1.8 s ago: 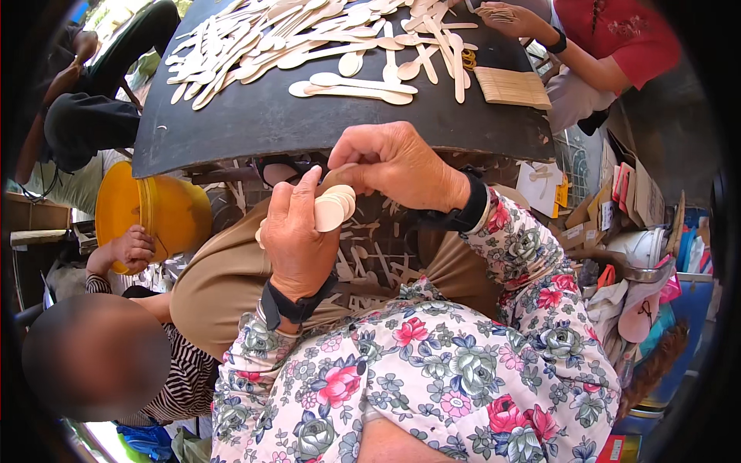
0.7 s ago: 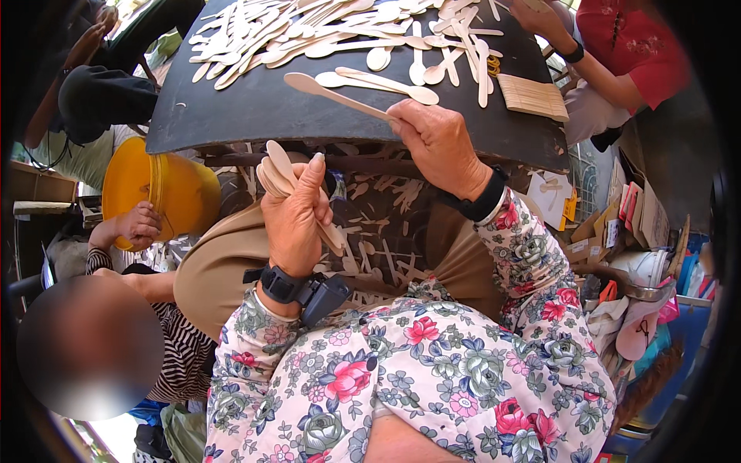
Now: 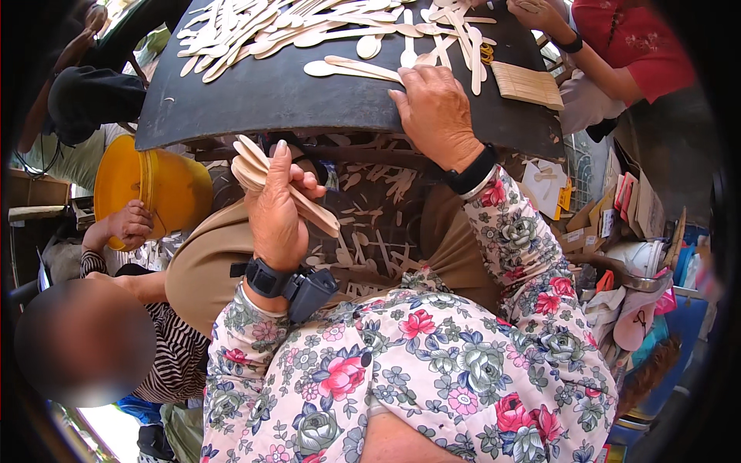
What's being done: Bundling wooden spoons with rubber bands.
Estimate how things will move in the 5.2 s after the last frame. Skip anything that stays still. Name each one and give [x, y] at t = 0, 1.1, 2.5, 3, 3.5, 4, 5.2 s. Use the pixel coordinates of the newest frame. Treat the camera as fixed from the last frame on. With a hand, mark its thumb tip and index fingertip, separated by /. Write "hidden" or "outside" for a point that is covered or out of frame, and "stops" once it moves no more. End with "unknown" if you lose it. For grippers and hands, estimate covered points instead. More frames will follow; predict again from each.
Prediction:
stack of wooden spoons: [284, 188] [329, 197] [286, 189] [324, 192] [334, 206] [330, 200] [320, 205]
wooden spoon: [375, 71] [335, 168] hidden hidden hidden hidden hidden
wooden spoon: [353, 72] [353, 72] [298, 154] hidden hidden hidden hidden
left hand: [276, 147]/[286, 162] [339, 184]/[333, 157] [296, 146]/[300, 143] [344, 165]/[343, 171] [364, 189]/[362, 183] [353, 190]/[352, 187] [347, 170]/[340, 190]
right hand: [394, 90]/[405, 78] [358, 157]/[348, 161] [356, 181]/[340, 171] [349, 145]/[335, 122] [333, 188]/[308, 155] [315, 208]/[307, 181] [389, 39]/[382, 35]

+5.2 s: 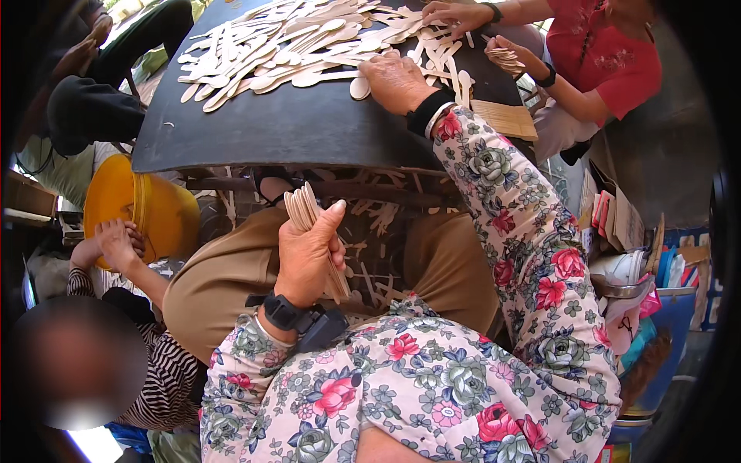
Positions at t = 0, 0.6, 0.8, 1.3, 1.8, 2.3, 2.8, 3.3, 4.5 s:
stack of wooden spoons: [315, 237] [286, 226] [282, 222] [290, 222] [301, 224] [304, 227] [305, 227] [301, 221] [318, 234]
wooden spoon: [338, 75] [303, 134] [304, 205] hidden hidden hidden hidden hidden hidden
wooden spoon: [368, 75] [368, 75] [368, 75] [367, 75] [370, 89] [364, 88] [372, 82] [322, 198] hidden
left hand: [340, 205]/[333, 224] [302, 183]/[306, 187] [291, 182]/[293, 185] [291, 188]/[299, 199] [310, 190]/[320, 208] [316, 192]/[320, 204] [322, 195]/[326, 205] [317, 187]/[322, 189] [346, 218]/[343, 211]
right hand: [377, 79]/[371, 75] [364, 149]/[361, 147] [353, 221]/[353, 217] [371, 86]/[373, 84] [366, 91]/[369, 88] [363, 94]/[369, 94] [364, 68]/[372, 69] [323, 183]/[327, 186] [302, 236]/[287, 200]

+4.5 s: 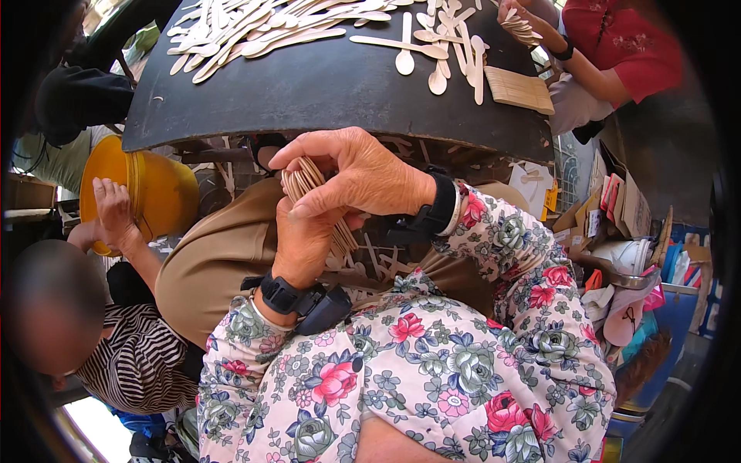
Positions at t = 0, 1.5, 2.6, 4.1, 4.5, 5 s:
stack of wooden spoons: [317, 206] [330, 207] [347, 204] [331, 199] [334, 184] [341, 203]
wooden spoon: [406, 44] [406, 44] [412, 35] [391, 123] [377, 164] hidden
left hand: [348, 189]/[345, 180] [351, 184]/[353, 192] [371, 187]/[373, 193] [351, 174]/[352, 181] [349, 173]/[342, 162] [351, 192]/[354, 170]
right hand: [299, 209]/[283, 169] [426, 51]/[427, 50] [426, 46]/[430, 45] [446, 135]/[433, 123] [418, 152]/[403, 134] [369, 160]/[359, 163]

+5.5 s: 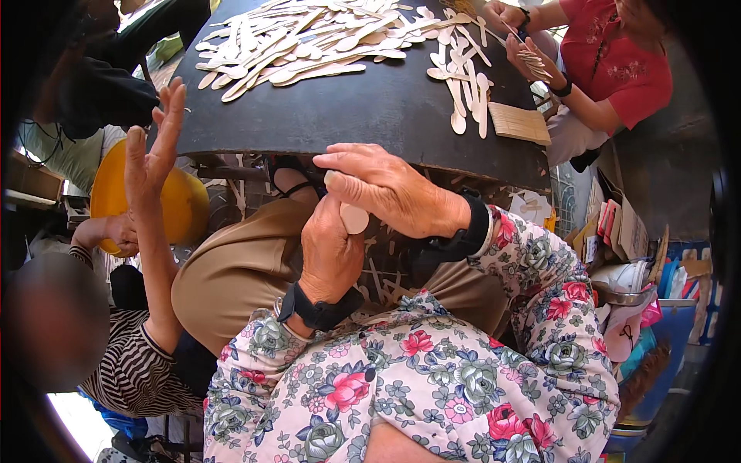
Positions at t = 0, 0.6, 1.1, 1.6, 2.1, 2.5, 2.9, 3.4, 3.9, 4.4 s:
stack of wooden spoons: [351, 214] [335, 206] [332, 200] [322, 214] [313, 218] [319, 217] [316, 216] [318, 216] [309, 213] [318, 209]
wooden spoon: hidden [332, 89] [375, 108] [360, 125] [323, 192] [334, 189] hidden hidden hidden hidden
wooden spoon: hidden hidden hidden [382, 98] [382, 98] [382, 98] [382, 98] [388, 93] [376, 120] [362, 194]
left hand: [357, 211]/[359, 196] [359, 199]/[357, 202] [357, 199]/[355, 203] [341, 187]/[348, 196] [327, 185]/[335, 181] [329, 182]/[347, 176] [328, 183]/[333, 183] [336, 188]/[335, 190] [322, 182]/[326, 181] [330, 177]/[342, 161]
right hand: [340, 203]/[320, 165] [351, 90]/[348, 84] [404, 111]/[403, 111] [381, 138]/[372, 143] [354, 221]/[344, 195] [365, 225]/[361, 197] [405, 120]/[411, 113] [420, 111]/[419, 110] [402, 141]/[394, 134] [404, 219]/[391, 219]

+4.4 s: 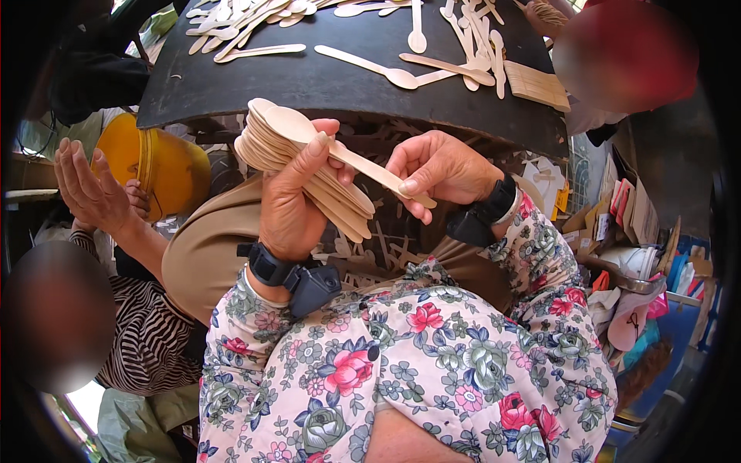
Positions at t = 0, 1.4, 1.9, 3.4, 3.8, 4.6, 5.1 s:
stack of wooden spoons: [306, 174] [291, 147] [301, 147] [340, 166] stops
wooden spoon: [366, 65] [362, 64] [369, 64] [433, 61] [438, 47] [435, 57] [406, 170]
wooden spoon: [447, 73] [447, 73] [447, 73] [447, 73] [447, 73] [435, 60] [410, 172]
left hand: [317, 138]/[333, 120] [324, 140]/[324, 140] [333, 145]/[330, 142] [367, 169]/[363, 165] [367, 174]/[362, 164] [361, 171]/[355, 152] [361, 167]/[361, 151]
right hand: [405, 184]/[390, 183] [396, 86]/[407, 78] [399, 79]/[409, 71] [470, 75]/[473, 70] [473, 65]/[462, 48] [465, 79]/[465, 75] [419, 148]/[414, 137]

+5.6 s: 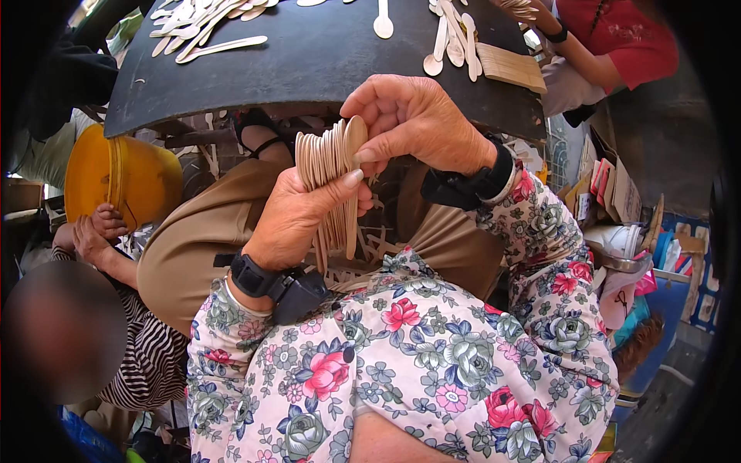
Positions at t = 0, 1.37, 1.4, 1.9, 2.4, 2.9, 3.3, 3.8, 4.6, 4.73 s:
stack of wooden spoons: [328, 185] [304, 175] [305, 174] [294, 175] [290, 174] [299, 174] [321, 196] [299, 184] stops
wooden spoon: [353, 185] [327, 181] [329, 180] [320, 183] [315, 182] hidden hidden hidden hidden hidden
wooden spoon: [355, 185] [350, 197] [352, 200] [346, 205] [343, 193] [319, 171] hidden hidden hidden hidden
wooden spoon: [383, 14] [383, 14] [383, 14] [383, 14] [383, 14] [383, 14] [383, 14] [384, 2] [393, 13] [398, 20]
left hand: [354, 176]/[362, 168] [332, 158]/[345, 144] [334, 159]/[346, 144] [326, 158]/[331, 152] [323, 147]/[326, 148] [340, 159]/[334, 148] [350, 173]/[360, 170] [322, 155]/[325, 155] [323, 153]/[322, 150] [320, 151]/[321, 150]
right hand: [362, 154]/[348, 123] [366, 135]/[360, 121] [366, 137]/[359, 122] [362, 149]/[350, 136] [364, 148]/[356, 134] [334, 114]/[327, 107] [336, 125]/[317, 120] [378, 30]/[396, 31] [420, 34]/[421, 35] [400, 45]/[401, 41]

